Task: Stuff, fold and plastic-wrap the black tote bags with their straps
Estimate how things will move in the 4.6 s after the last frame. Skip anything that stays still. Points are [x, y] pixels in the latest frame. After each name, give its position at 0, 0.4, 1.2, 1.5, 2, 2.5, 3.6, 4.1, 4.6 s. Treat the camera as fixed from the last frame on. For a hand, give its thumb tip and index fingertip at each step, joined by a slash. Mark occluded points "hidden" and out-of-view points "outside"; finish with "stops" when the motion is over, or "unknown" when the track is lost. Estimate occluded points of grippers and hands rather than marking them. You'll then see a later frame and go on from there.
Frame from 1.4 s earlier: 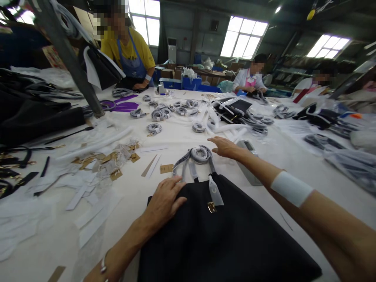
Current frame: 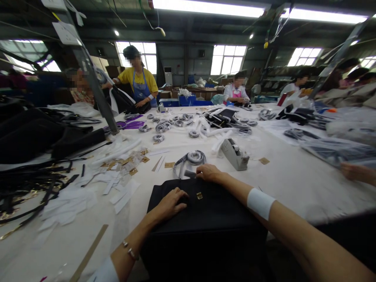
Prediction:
black tote bag with wrapped handles: [203, 223] [203, 217] [205, 215] [204, 216] [203, 214] [203, 211] [200, 206] [191, 198] [198, 209]
left hand: [185, 206]/[188, 199] [184, 206]/[188, 198] [183, 206]/[188, 198] [186, 188]/[189, 187] [192, 179]/[191, 177] [192, 183]/[192, 181] [181, 175]/[182, 169] [143, 222]/[144, 233] unknown
right hand: [198, 176]/[197, 177] [199, 157]/[200, 161] [200, 165]/[199, 162] [198, 165]/[197, 163] [199, 170]/[196, 171] [195, 178]/[195, 181] [196, 178]/[194, 178] [219, 203]/[207, 196] [206, 255]/[188, 216]

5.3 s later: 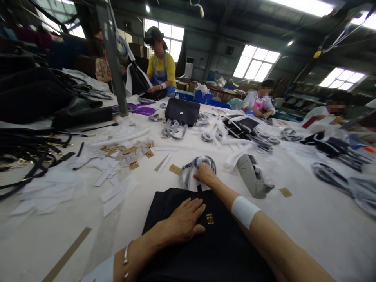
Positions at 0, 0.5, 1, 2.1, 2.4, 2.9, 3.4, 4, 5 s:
black tote bag with wrapped handles: [206, 239] [204, 237] [209, 249] [211, 247] [209, 249] [206, 249] [208, 252] [210, 250] [235, 251]
left hand: [205, 231]/[207, 207] [203, 231]/[206, 207] [199, 200]/[198, 187] [202, 190]/[204, 191] [201, 190]/[203, 191] [199, 190]/[203, 191] [195, 193]/[205, 192] [195, 191]/[203, 189] [118, 258]/[128, 239]
right hand: [195, 177]/[198, 171] [195, 175]/[199, 169] [206, 200]/[206, 197] [218, 198]/[214, 193] [211, 206]/[206, 197] [210, 208]/[209, 207] [216, 232]/[209, 227] [234, 237]/[224, 223] [260, 180]/[248, 181]

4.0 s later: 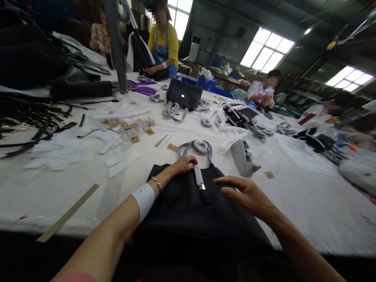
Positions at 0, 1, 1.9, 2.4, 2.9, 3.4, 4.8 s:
black tote bag with wrapped handles: [199, 210] [220, 190] [197, 198] [192, 209] [198, 211] [199, 212] [179, 193]
left hand: [190, 166]/[198, 165] [125, 202]/[131, 194] [147, 203]/[149, 195] [166, 169]/[171, 176] [175, 180]/[176, 177] [176, 170]/[177, 171] [149, 175]/[149, 171]
right hand: [220, 194]/[213, 185] [248, 139]/[239, 144] [253, 218]/[242, 207] [213, 188]/[211, 181] [178, 170]/[178, 161] [184, 165]/[181, 151] [164, 193]/[164, 173]

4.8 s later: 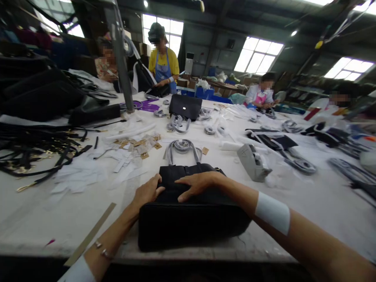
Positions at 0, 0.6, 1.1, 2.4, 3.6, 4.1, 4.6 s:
black tote bag with wrapped handles: [194, 205] [196, 197] [204, 193] [200, 195] [193, 196] [194, 195] [190, 204]
left hand: [162, 189]/[161, 184] [222, 168]/[224, 169] [217, 166]/[215, 166] [217, 160]/[219, 159] [226, 188]/[227, 186] [225, 196]/[230, 188] [174, 186]/[180, 188]
right hand: [180, 206]/[176, 185] [186, 207]/[186, 187] [224, 172]/[221, 172] [213, 168]/[212, 171] [228, 199]/[226, 197] [238, 193]/[228, 191] [218, 185]/[222, 193]

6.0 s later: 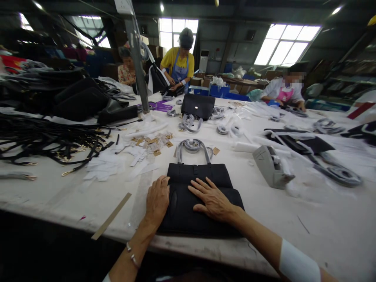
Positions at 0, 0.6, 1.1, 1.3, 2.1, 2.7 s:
left hand: [166, 187]/[169, 180] [171, 185]/[171, 192] [171, 185]/[174, 174] [178, 189]/[182, 177] [182, 190]/[185, 179] [181, 193]/[188, 181]
right hand: [193, 210]/[187, 188] [191, 198]/[186, 185] [199, 212]/[191, 188] [208, 214]/[197, 191] [204, 202]/[200, 184] [189, 210]/[187, 184]

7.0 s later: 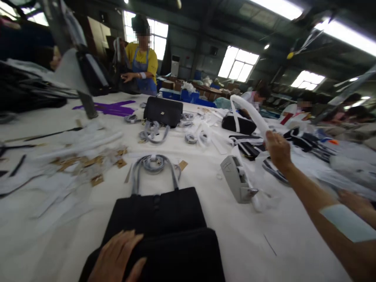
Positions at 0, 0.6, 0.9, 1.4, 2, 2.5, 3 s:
white foam roll: [254, 115] [147, 208] [140, 243] [161, 268] [178, 244] [179, 233] [173, 231]
right hand: [264, 134]/[261, 140] [182, 224]/[179, 210] [183, 245]/[178, 235] [202, 261]/[194, 241] [111, 253]/[121, 242] [128, 257]/[137, 244] [150, 251]/[151, 237]

